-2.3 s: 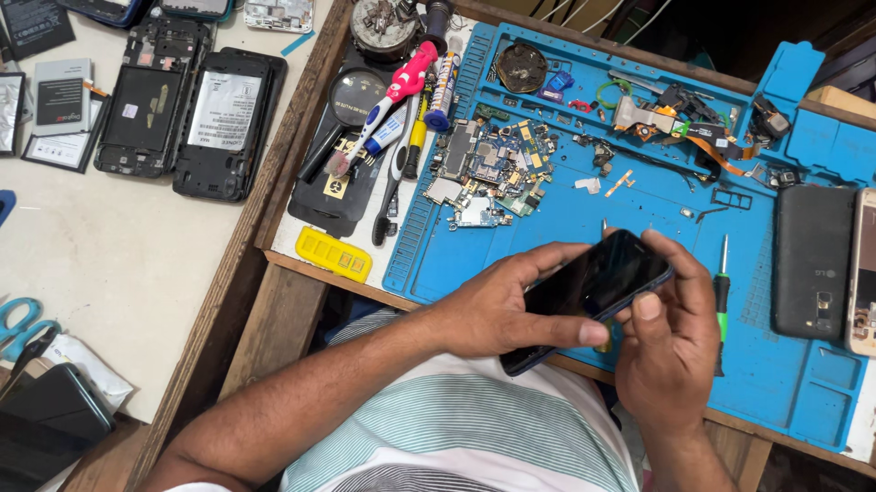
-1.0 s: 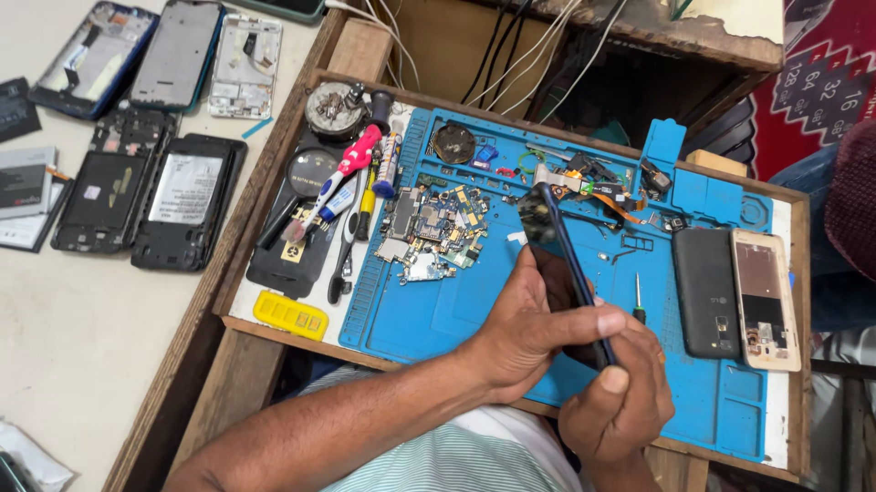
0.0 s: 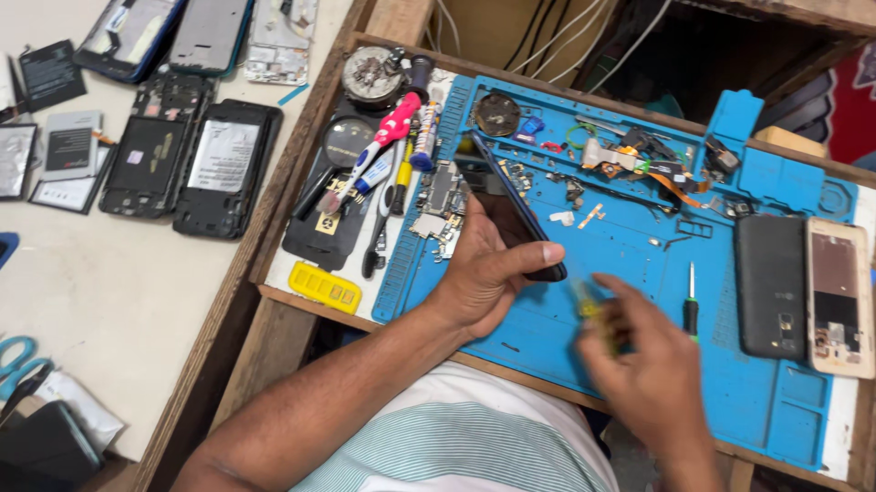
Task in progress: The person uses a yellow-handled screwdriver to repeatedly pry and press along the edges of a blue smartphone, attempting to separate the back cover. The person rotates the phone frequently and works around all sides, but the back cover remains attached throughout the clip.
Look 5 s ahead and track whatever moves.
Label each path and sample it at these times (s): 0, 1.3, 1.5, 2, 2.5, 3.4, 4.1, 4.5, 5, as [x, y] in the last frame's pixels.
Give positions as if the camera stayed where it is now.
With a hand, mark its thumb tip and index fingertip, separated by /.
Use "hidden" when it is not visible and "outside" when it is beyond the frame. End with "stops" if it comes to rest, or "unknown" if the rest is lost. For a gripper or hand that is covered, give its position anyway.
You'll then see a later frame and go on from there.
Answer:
blue smartphone: [509, 208] [509, 176] [516, 166] [526, 171] [523, 183] [555, 289] [512, 282] [512, 277] [521, 272]
yellow-handled screwdriver: [590, 309] [584, 300] [588, 289] [606, 288] [604, 294] [613, 330] [607, 312] [571, 319] [584, 323]
left hand: [554, 254]/[518, 173] [576, 216]/[523, 162] [589, 211]/[505, 151] [581, 204]/[544, 157] [577, 222]/[534, 155] [577, 355]/[553, 224] [533, 269]/[487, 205] [498, 242]/[477, 205] [510, 247]/[491, 228]
right hand: [593, 326]/[605, 282] [586, 322]/[592, 272] [582, 321]/[595, 273] [611, 318]/[607, 268] [613, 319]/[594, 272] [588, 327]/[596, 306] [597, 335]/[608, 285] [582, 331]/[578, 300] [577, 338]/[586, 302]

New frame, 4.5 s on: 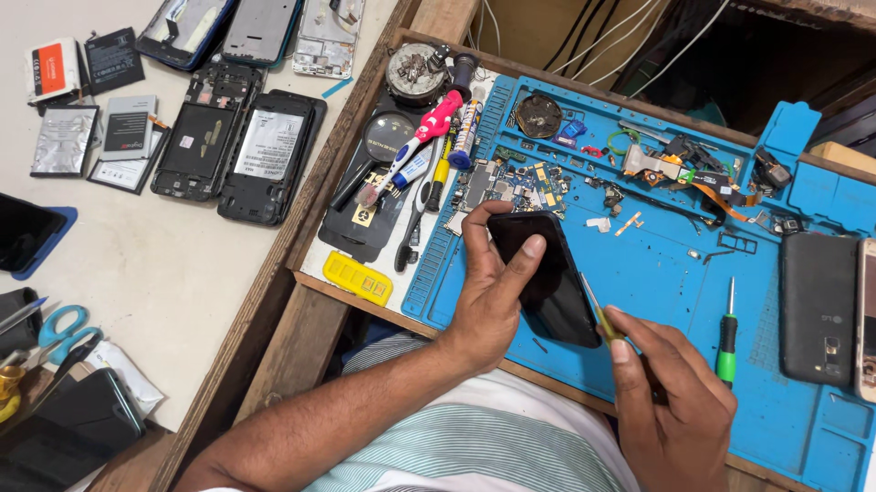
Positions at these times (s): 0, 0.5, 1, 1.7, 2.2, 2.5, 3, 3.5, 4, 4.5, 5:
blue smartphone: [547, 279] [558, 274] [562, 281] [575, 288] [573, 285] [556, 281] [537, 262] [548, 270] [560, 281] [579, 320] [566, 267]
yellow-handled screwdriver: [606, 327] [620, 332] [602, 334] [626, 351] [617, 354] [580, 344] [610, 344] [598, 333] [636, 343] [634, 360] [659, 294]
left hand: [535, 243]/[515, 205] [549, 248]/[529, 228] [544, 232]/[534, 242] [576, 212]/[573, 226] [582, 322]/[592, 197] [570, 316]/[566, 225] [554, 285]/[526, 208] [574, 299]/[544, 221] [588, 307]/[563, 235] [567, 373]/[592, 302] [608, 267]/[559, 195]
right hand: [617, 339]/[615, 308] [612, 346]/[624, 310] [608, 347]/[604, 304] [622, 366]/[614, 323] [605, 362]/[610, 319] [586, 374]/[592, 334] [613, 371]/[611, 325] [594, 350]/[597, 307] [609, 336]/[610, 285] [615, 378]/[582, 352] [661, 322]/[658, 288]

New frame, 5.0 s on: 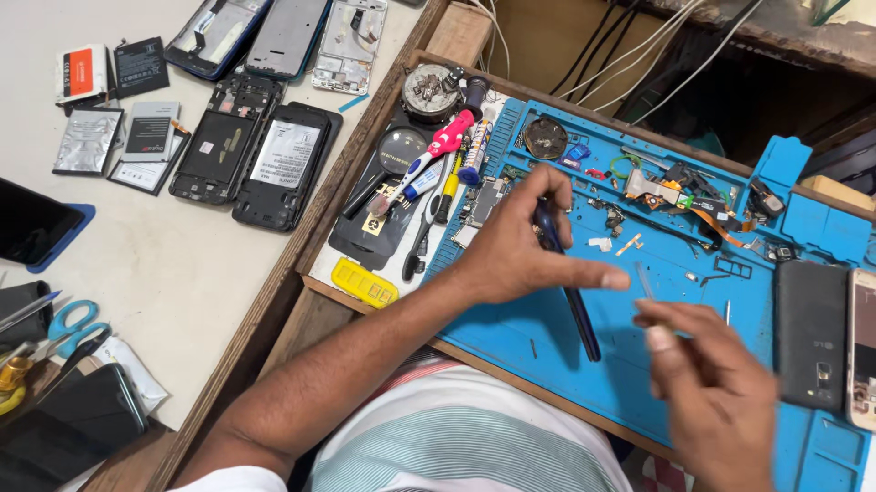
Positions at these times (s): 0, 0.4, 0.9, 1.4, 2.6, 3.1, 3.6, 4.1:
blue smartphone: [568, 284] [574, 300] [609, 321] [612, 368] [646, 357] [630, 366] [618, 365] [616, 362]
yellow-handled screwdriver: [657, 314] [622, 332] [682, 323] [636, 344] [704, 303] [721, 331] [708, 341] [695, 353]
left hand: [609, 286]/[564, 214] [600, 260]/[587, 244] [592, 255]/[580, 284] [599, 388]/[600, 373] [635, 403]/[656, 350] [606, 422]/[657, 320] [589, 418]/[644, 317] [610, 399]/[640, 326]
right hand: [658, 342]/[656, 309] [567, 361]/[602, 293] [631, 358]/[643, 321] [628, 384]/[617, 366] [655, 387]/[668, 317] [594, 414]/[672, 322] [573, 406]/[662, 325] [565, 394]/[665, 325]

